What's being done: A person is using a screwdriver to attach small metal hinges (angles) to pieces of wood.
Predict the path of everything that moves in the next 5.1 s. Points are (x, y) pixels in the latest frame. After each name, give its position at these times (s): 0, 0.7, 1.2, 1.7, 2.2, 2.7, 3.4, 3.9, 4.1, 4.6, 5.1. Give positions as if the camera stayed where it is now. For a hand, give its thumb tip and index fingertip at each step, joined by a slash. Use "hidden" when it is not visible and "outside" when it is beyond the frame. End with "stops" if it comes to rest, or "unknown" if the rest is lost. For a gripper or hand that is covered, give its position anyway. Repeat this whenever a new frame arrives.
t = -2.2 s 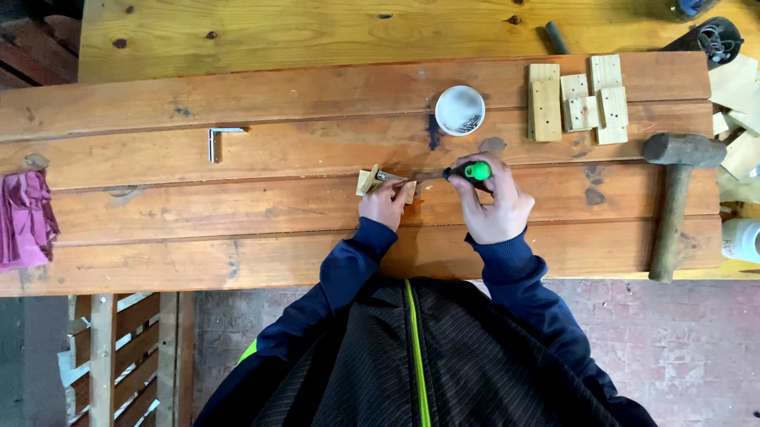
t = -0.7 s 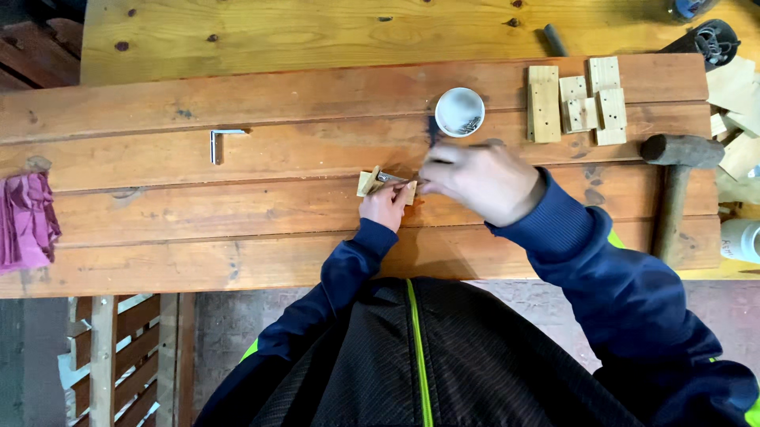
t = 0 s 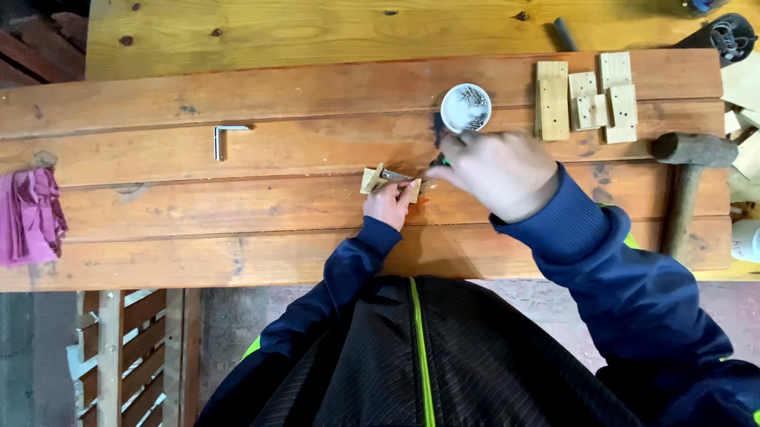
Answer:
green and black screwdriver: (437, 164) (430, 179) (422, 179) (501, 190) (509, 160) (509, 160) (509, 160) (509, 160) (509, 160) (509, 167) (484, 173)
left hand: (409, 185)/(406, 188) (410, 185)/(406, 187) (411, 185)/(408, 187) (410, 201)/(409, 193) (402, 209)/(401, 192) (408, 214)/(400, 192) (408, 214)/(401, 193) (399, 193)/(396, 179) (398, 188)/(398, 177) stops
right hand: (434, 173)/(462, 154) (448, 169)/(431, 163) (425, 171)/(435, 162) (515, 202)/(529, 198) (479, 109)/(482, 112) (457, 140)/(460, 138) (407, 182)/(406, 177) (399, 181)/(405, 180) (403, 182)/(405, 181) (527, 180)/(539, 170) (472, 168)/(494, 155)

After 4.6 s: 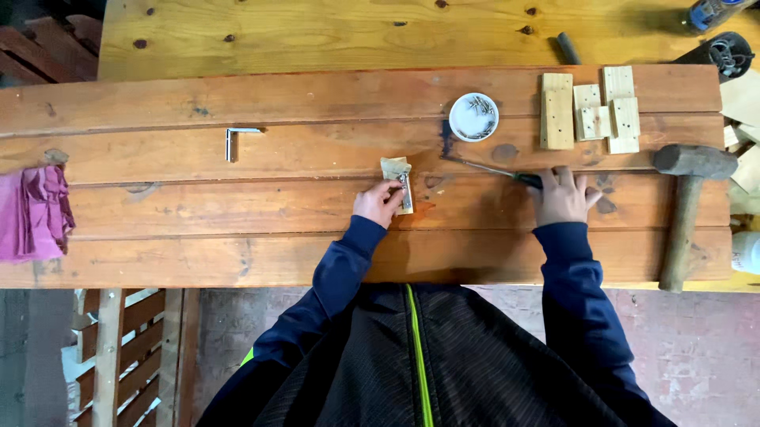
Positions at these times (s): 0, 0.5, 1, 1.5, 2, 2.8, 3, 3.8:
green and black screwdriver: (513, 174) (494, 177) (445, 182) (439, 179) (421, 187) (424, 178) stops
right hand: (530, 188)/(542, 179) (481, 173)/(503, 160) (438, 178)/(451, 170) (425, 173)/(440, 150) (425, 178)/(460, 178) (439, 179)/(427, 160) (431, 182)/(439, 164) (408, 183)/(445, 172)

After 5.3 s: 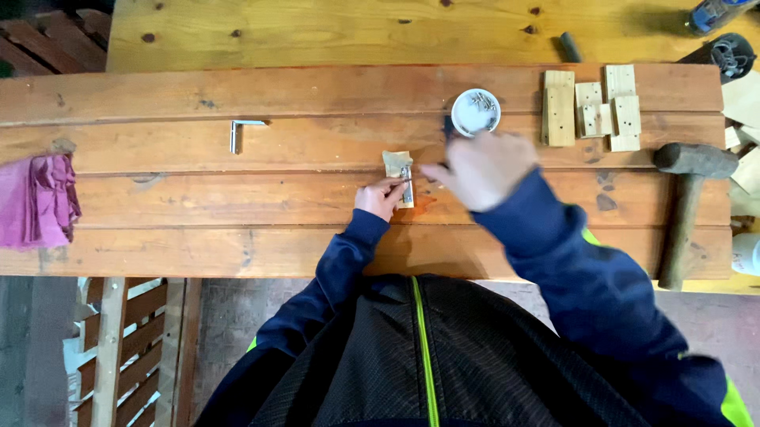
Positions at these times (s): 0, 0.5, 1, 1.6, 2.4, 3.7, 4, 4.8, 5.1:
green and black screwdriver: (430, 173) (503, 193) (515, 196) stops
wood pieces joined with a bracket: (400, 177) (399, 181) (398, 180) (384, 197) (337, 156) (314, 153) (315, 150) (308, 150) (308, 150)
small drilled wooden plank: (560, 115) (560, 115) (560, 115) (560, 115) (560, 115) (560, 115) (560, 115) (510, 144) (432, 199)
left hand: (404, 186)/(404, 181) (388, 178)/(381, 149) (389, 176)/(393, 163) (377, 205)/(364, 184) (343, 176)/(321, 154) (305, 153)/(299, 168) (314, 157)/(298, 146) (469, 158)/(464, 128) (406, 209)/(400, 199)
right hand: (428, 174)/(462, 171) (509, 210)/(528, 202) (403, 212)/(417, 191) (395, 216)/(401, 192) (358, 173)/(361, 166) (335, 172)/(334, 163) (360, 155)/(368, 142) (516, 175)/(539, 169) (452, 213)/(460, 200)

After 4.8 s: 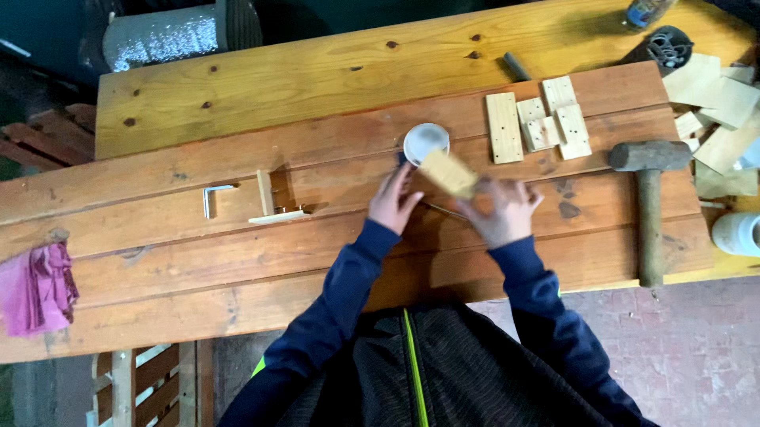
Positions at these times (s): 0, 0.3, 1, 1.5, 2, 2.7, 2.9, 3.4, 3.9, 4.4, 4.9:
small drilled wooden plank: (449, 173) (391, 233) hidden hidden (385, 235) (385, 235) (385, 235) (379, 217) stops
metal angle bracket: (213, 193) (213, 193) (213, 193) (206, 192) (277, 204) (377, 245) (377, 246) (372, 230) stops
left hand: (417, 191)/(408, 163) (370, 246)/(364, 237) (216, 221)/(187, 219) (206, 211)/(199, 211) (267, 223)/(260, 221) (362, 255)/(366, 242) (363, 252)/(366, 241) (362, 234)/(358, 225) (362, 233)/(357, 227) (363, 231)/(357, 226) (383, 250)/(372, 230)
right hand: (462, 200)/(480, 192) (411, 244)/(415, 231) (236, 197)/(228, 184) (231, 182)/(225, 179) (298, 197)/(307, 200) (390, 247)/(390, 240) (390, 247)/(392, 241) (383, 231)/(384, 222) stops

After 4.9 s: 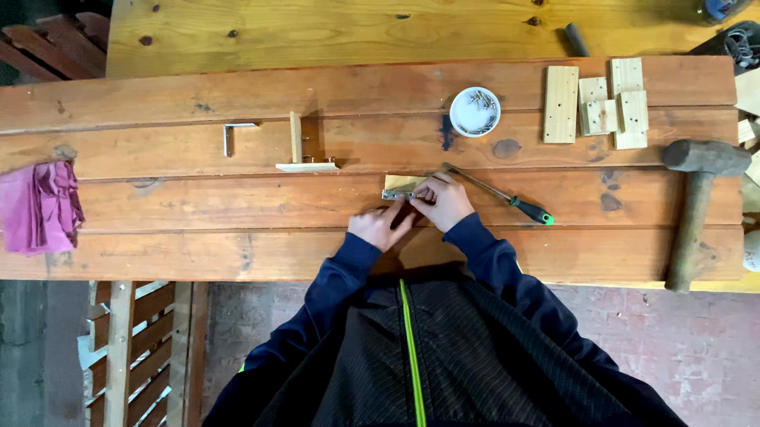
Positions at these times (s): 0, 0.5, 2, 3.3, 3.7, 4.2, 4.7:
green and black screwdriver: (507, 198) (507, 198) (507, 198) (512, 193) (454, 194) (438, 187) (420, 190)
left hand: (411, 218)/(402, 196) (413, 211)/(403, 204) (403, 211)/(401, 199) (410, 198)/(409, 193) stops
right hand: (415, 199)/(417, 193) (468, 122)/(467, 122) (416, 197)/(414, 194) (520, 215)/(540, 199) (461, 194)/(474, 182) (444, 190)/(459, 169) (411, 185)/(447, 180)

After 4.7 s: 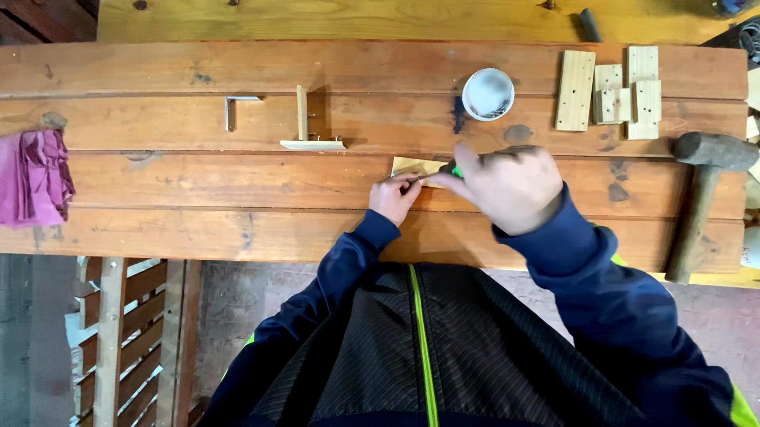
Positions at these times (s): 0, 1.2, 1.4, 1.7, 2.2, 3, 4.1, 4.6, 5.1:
green and black screwdriver: (450, 171) (433, 165) (439, 163) (432, 170) (435, 164) (427, 175) (554, 179) (520, 194) (520, 194)
metal angle bracket: (400, 176) (402, 173) (402, 174) (402, 173) (402, 173) (401, 173) (404, 169) (409, 174) (414, 167)
left hand: (420, 181)/(418, 180) (417, 180)/(414, 177) (417, 181)/(416, 179) (417, 181)/(416, 178) (418, 179)/(416, 175) (418, 176)/(416, 177) (413, 186)/(416, 180) (423, 198)/(387, 155) (431, 197)/(402, 138)
right hand: (436, 166)/(476, 162) (453, 170)/(458, 174) (450, 158)/(469, 162) (458, 172)/(458, 171) (448, 160)/(469, 174) (458, 165)/(465, 184) (514, 188)/(535, 172) (475, 107)/(476, 111) (480, 105)/(483, 105)

